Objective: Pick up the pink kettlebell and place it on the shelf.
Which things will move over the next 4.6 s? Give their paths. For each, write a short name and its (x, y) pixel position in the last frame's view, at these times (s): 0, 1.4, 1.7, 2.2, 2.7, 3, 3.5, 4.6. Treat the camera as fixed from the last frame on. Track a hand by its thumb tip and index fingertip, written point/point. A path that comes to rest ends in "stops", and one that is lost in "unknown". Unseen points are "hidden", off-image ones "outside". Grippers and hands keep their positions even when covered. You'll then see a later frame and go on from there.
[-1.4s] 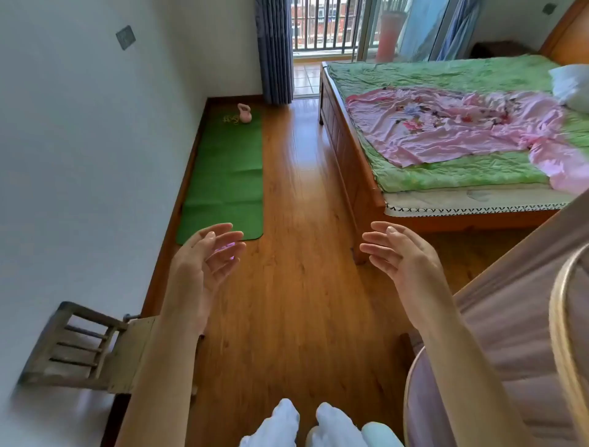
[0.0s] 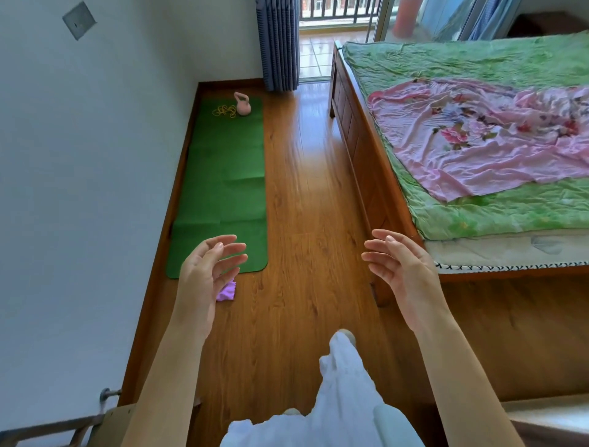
left hand: (221, 244)/(236, 239) (267, 58)/(276, 54) (266, 46)/(274, 43) (276, 18)/(283, 14) (281, 1)/outside outside outside outside
right hand: (385, 237)/(372, 232) (350, 52)/(343, 50) (339, 43)/(332, 43) (337, 14)/(332, 13) outside outside outside outside

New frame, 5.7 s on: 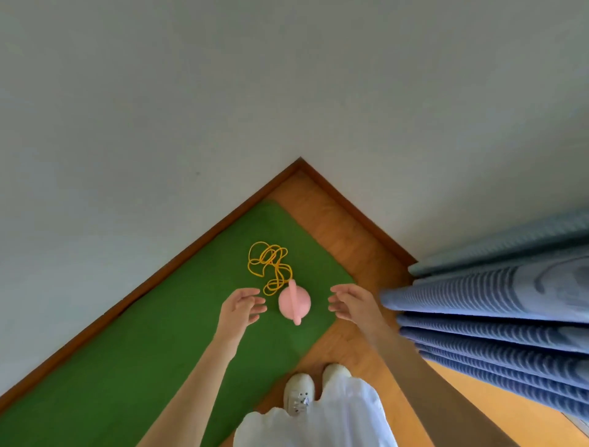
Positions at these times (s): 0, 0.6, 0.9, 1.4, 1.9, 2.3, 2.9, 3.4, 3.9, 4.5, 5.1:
pink kettlebell: (294, 302) (294, 302) (296, 302) (299, 307) (321, 339) (320, 353) (377, 443) outside outside outside hidden
left hand: (251, 301)/(262, 294) (277, 292)/(282, 294) (279, 284)/(289, 290) (280, 292)/(285, 293) (266, 308)/(271, 305) (252, 318)/(258, 314) (249, 363)/(270, 347) outside outside unknown
right hand: (340, 295)/(330, 293) (304, 306)/(301, 303) (293, 304)/(291, 302) (294, 309)/(296, 307) (315, 340)/(316, 339) (313, 355)/(317, 359) outside outside outside unknown

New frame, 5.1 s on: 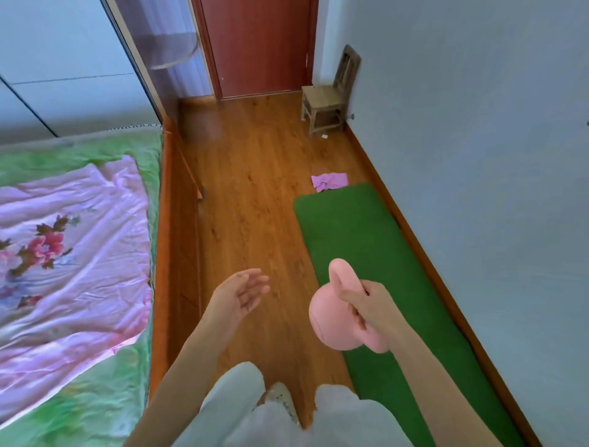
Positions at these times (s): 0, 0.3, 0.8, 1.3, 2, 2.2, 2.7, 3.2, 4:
pink kettlebell: (341, 312) (313, 251) (307, 160) (288, 123) (242, 61) (239, 53) (235, 25) (210, 17) (187, 8)
left hand: (247, 273)/(263, 271) (225, 239)/(239, 237) (229, 164)/(239, 160) (221, 113)/(229, 107) (193, 47)/(201, 47) (194, 39)/(200, 37) (195, 18)/(199, 18) (168, 2)/(173, 2) outside
right hand: (335, 290)/(344, 302) (309, 232)/(318, 239) (302, 154)/(304, 152) (282, 116)/(283, 117) (237, 52)/(241, 56) (234, 44)/(237, 48) (229, 18)/(233, 22) (204, 10)/(208, 14) (181, 2)/(185, 7)

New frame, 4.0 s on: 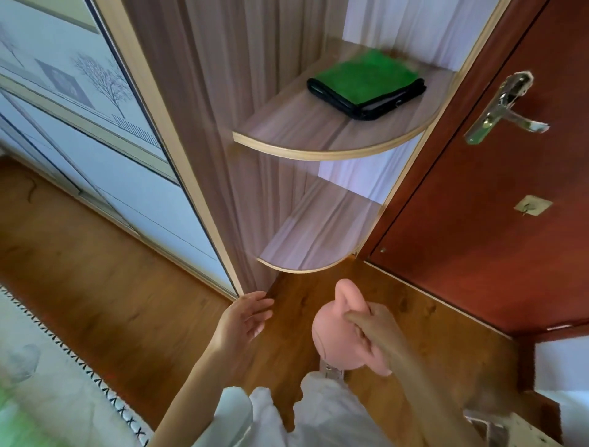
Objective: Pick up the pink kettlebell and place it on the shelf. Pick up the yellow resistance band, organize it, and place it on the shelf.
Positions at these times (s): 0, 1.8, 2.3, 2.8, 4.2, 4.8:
pink kettlebell: (346, 331) hidden hidden (288, 236) (306, 230) (306, 230)
left hand: (256, 297)/(270, 295) (253, 273)/(259, 266) (254, 266)/(258, 257) (252, 269)/(257, 261) (371, 206)/(381, 204) (452, 245)/(470, 251)

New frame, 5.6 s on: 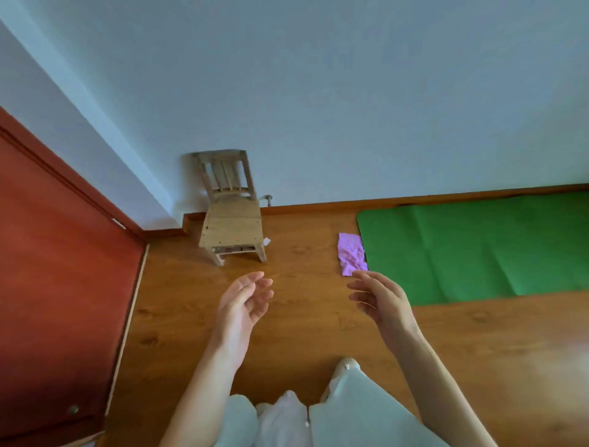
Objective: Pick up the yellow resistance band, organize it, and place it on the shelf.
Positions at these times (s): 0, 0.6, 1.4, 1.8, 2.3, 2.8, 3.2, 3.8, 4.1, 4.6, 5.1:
left hand: (255, 281)/(266, 273) (463, 227)/(479, 225) outside outside outside outside outside outside outside outside outside
right hand: (360, 276)/(349, 274) (561, 282)/(549, 271) outside outside outside outside outside outside outside outside outside

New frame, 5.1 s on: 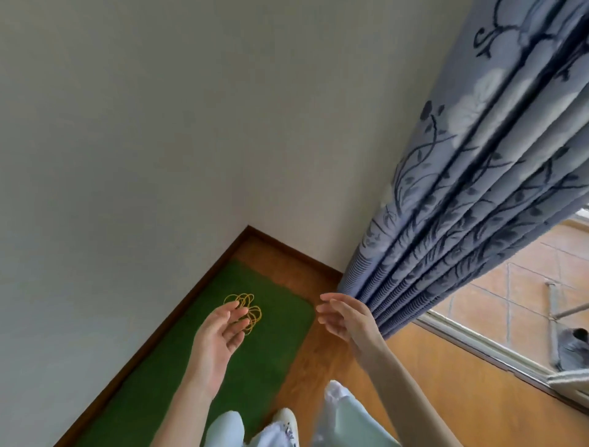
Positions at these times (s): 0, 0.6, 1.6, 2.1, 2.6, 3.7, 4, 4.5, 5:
yellow resistance band: (246, 311) (246, 311) (246, 311) (246, 311) (243, 310) (245, 305) (233, 287) (200, 231) (211, 190)
left hand: (230, 311)/(241, 303) (200, 289)/(204, 279) (238, 318)/(237, 312) (244, 325)/(242, 320) (250, 314)/(245, 316) (242, 301)/(244, 298) (229, 282)/(233, 278) (200, 221)/(199, 221) (187, 159)/(194, 169)
right hand: (333, 302)/(319, 299) (275, 223)/(267, 225) (259, 272)/(255, 274) (258, 300)/(257, 297) (253, 306)/(256, 306) (243, 303)/(242, 299) (232, 283)/(231, 279) (198, 220)/(199, 215) (191, 171)/(175, 160)

